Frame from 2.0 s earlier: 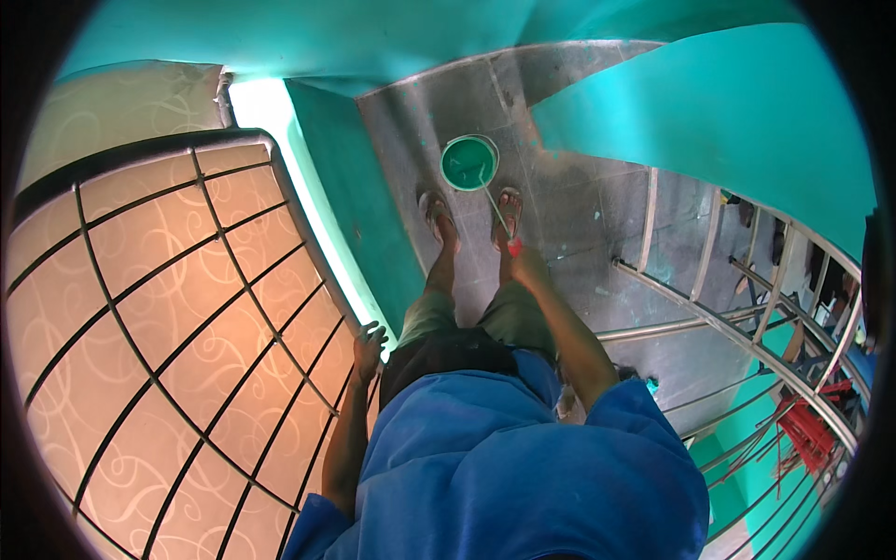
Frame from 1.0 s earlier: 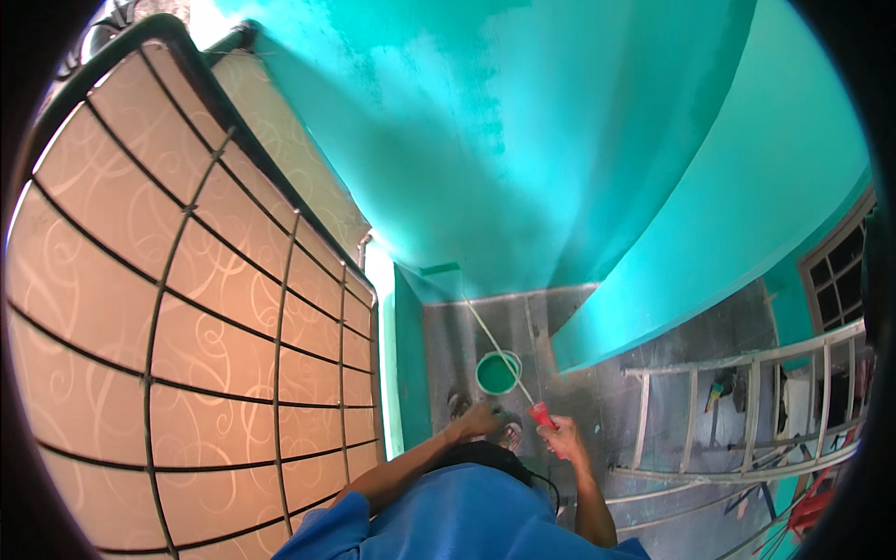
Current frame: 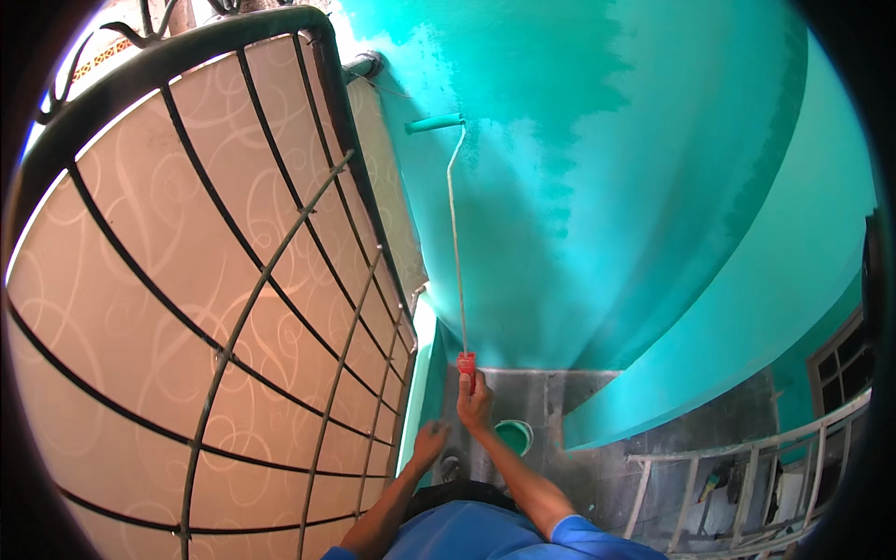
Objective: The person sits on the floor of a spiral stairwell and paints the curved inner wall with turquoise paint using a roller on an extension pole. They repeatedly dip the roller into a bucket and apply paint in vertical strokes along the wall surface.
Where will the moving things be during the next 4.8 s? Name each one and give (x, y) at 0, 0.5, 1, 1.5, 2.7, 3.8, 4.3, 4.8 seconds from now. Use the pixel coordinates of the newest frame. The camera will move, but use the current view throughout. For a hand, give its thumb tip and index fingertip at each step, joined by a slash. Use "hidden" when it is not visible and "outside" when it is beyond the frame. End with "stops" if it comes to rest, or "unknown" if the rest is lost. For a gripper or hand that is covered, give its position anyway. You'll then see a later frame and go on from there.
long paint roller with red handle: (458, 259) (442, 207) (456, 258) (486, 221) (434, 189) (469, 278) (449, 253) (443, 251)
left hand: (447, 426)/(444, 423) (428, 446)/(426, 447) (436, 379)/(440, 376) (447, 421)/(446, 419) (439, 417)/(437, 411) (440, 441)/(436, 438) stops
right hand: (466, 377)/(467, 372) (435, 317)/(439, 319) (457, 373)/(459, 373) (492, 342)/(493, 340) (441, 313)/(446, 315) (468, 388)/(473, 390) (451, 359)/(455, 356) (446, 359)/(450, 358)

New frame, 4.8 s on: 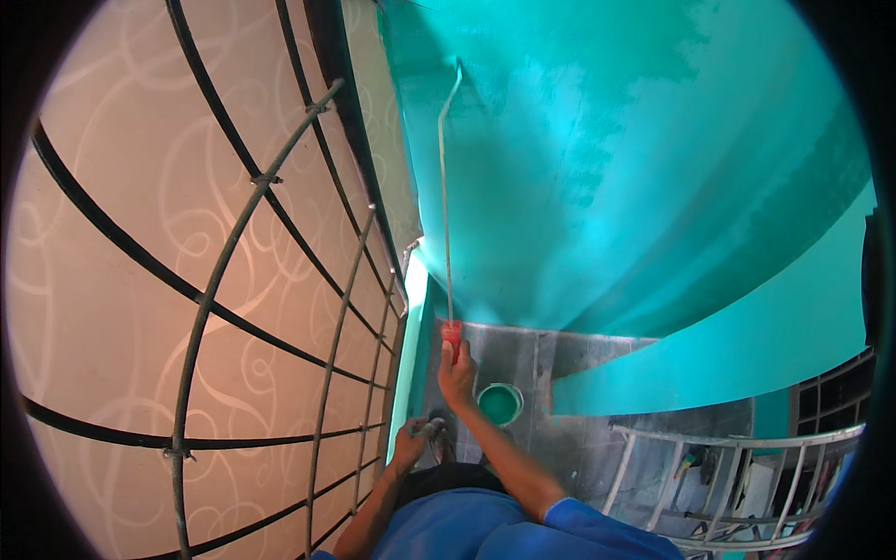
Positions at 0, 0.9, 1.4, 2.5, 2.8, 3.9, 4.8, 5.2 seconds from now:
long paint roller with red handle: (445, 210) (433, 203) (446, 231) (479, 193) (458, 133) outside outside outside
left hand: (429, 426)/(425, 419) (430, 430)/(426, 423) (429, 431)/(424, 424) (438, 422)/(433, 415) (438, 417)/(434, 410) (451, 402)/(446, 394) (449, 404)/(441, 397) (461, 376)/(456, 373)
right hand: (446, 341)/(450, 338) (431, 340)/(436, 337) (450, 362)/(454, 358) (473, 333)/(476, 333) (453, 284)/(458, 283) (639, 130)/(650, 143) (669, 62)/(678, 74) (678, 36)/(688, 48)

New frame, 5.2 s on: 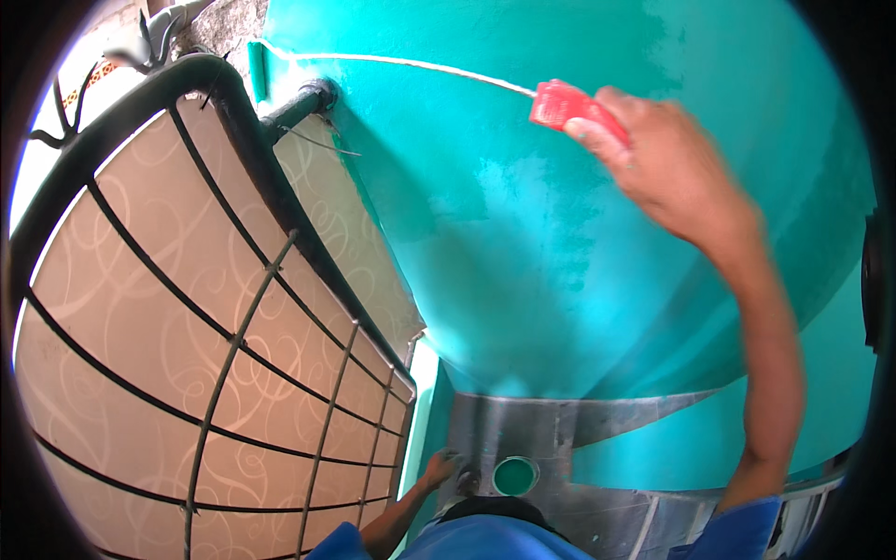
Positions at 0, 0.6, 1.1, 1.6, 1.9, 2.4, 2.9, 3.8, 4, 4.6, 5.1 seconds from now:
long paint roller with red handle: (441, 67) (470, 63) (431, 123) (438, 170) (416, 189) (395, 183) (398, 164) (432, 182) (449, 197) (437, 230) (461, 334)
left hand: (462, 458)/(458, 453) (454, 455)/(450, 449) (458, 450)/(456, 447) (461, 452)/(459, 448) (460, 450)/(458, 445) (462, 455)/(459, 449) (457, 454)/(454, 451) (456, 460)/(451, 453) (457, 461)/(452, 456) (448, 460)/(451, 460) (445, 428)/(461, 433)
right hand: (596, 125)/(624, 127) (653, 137)/(681, 135) (583, 229)/(614, 232) (550, 306)/(575, 305) (503, 332)/(521, 331) (474, 323)/(492, 327) (475, 312)/(493, 318) (495, 342)/(510, 348) (497, 359)/(508, 366) (470, 382)/(480, 384) (467, 450)/(475, 450)

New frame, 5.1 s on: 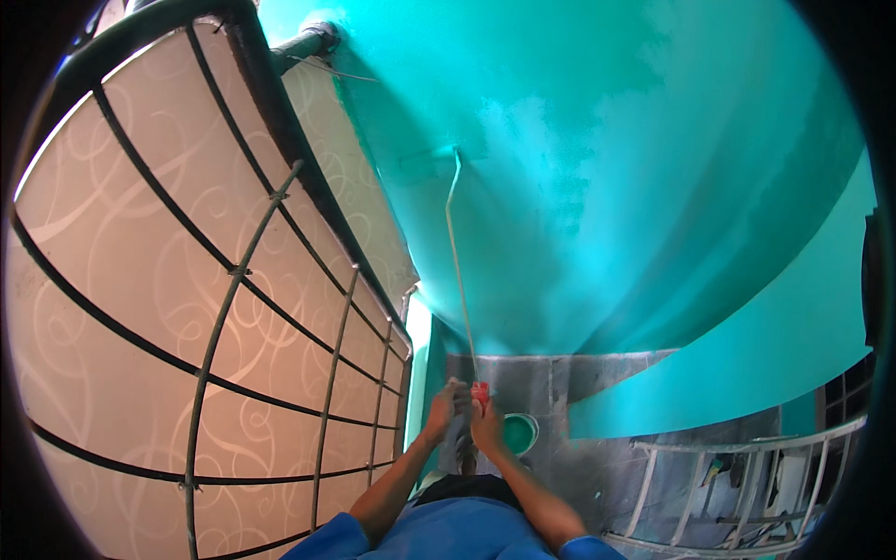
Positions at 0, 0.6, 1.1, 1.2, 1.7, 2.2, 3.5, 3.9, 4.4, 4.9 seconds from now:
long paint roller with red handle: (459, 280) (514, 323) (500, 236) (502, 262) (498, 340) (499, 353) (528, 316) (527, 309) (517, 298) (502, 332)
left hand: (450, 378)/(466, 384) (434, 475)/(423, 470) (432, 497)/(419, 486) (432, 489)/(421, 475) (424, 448)/(420, 431) (419, 444)/(410, 433) (430, 369)/(420, 368) stops
right hand: (475, 401)/(481, 401) (512, 431)/(514, 428) (499, 365)/(505, 368) (498, 378)/(505, 380) (495, 427)/(500, 429) (492, 428)/(495, 429) (516, 375)/(522, 368) (515, 372)/(522, 366) (508, 357)/(515, 351) (500, 391)/(505, 380)

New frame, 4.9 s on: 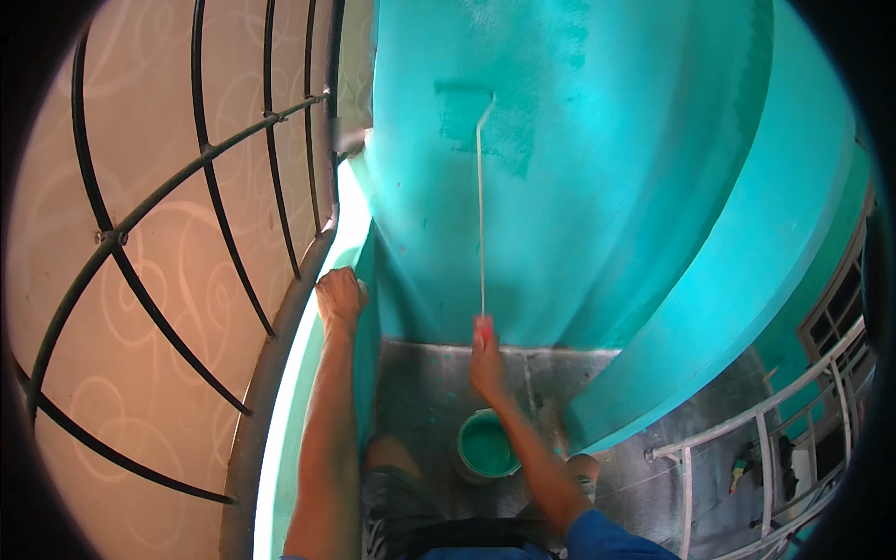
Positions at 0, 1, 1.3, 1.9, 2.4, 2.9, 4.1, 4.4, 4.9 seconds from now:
long paint roller with red handle: (482, 221) (422, 228) (414, 192) (405, 193) (462, 272) (463, 122) (497, 191) (486, 77) (471, 66)
right hand: (478, 334)/(483, 321) (414, 342)/(420, 337) (406, 313)/(413, 315) (394, 320)/(404, 318) (461, 391)/(464, 393) (463, 249)/(471, 250) (506, 312)/(510, 314) (489, 187)/(499, 188) (473, 170)/(483, 180)

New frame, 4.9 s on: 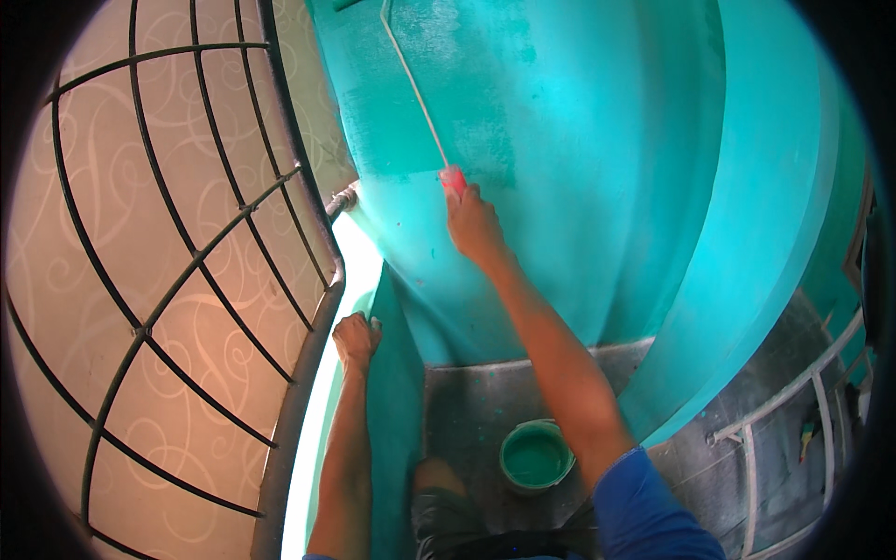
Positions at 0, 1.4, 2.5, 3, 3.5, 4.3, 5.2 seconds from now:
long paint roller with red handle: (420, 101) (390, 220) (375, 166) (372, 161) (385, 221) (513, 316) (494, 263)
right hand: (450, 199)/(466, 205) (404, 336)/(414, 343) (386, 275)/(398, 284) (382, 265)/(396, 272) (398, 340)/(410, 344) (520, 422)/(520, 426) (505, 371)/(508, 372)

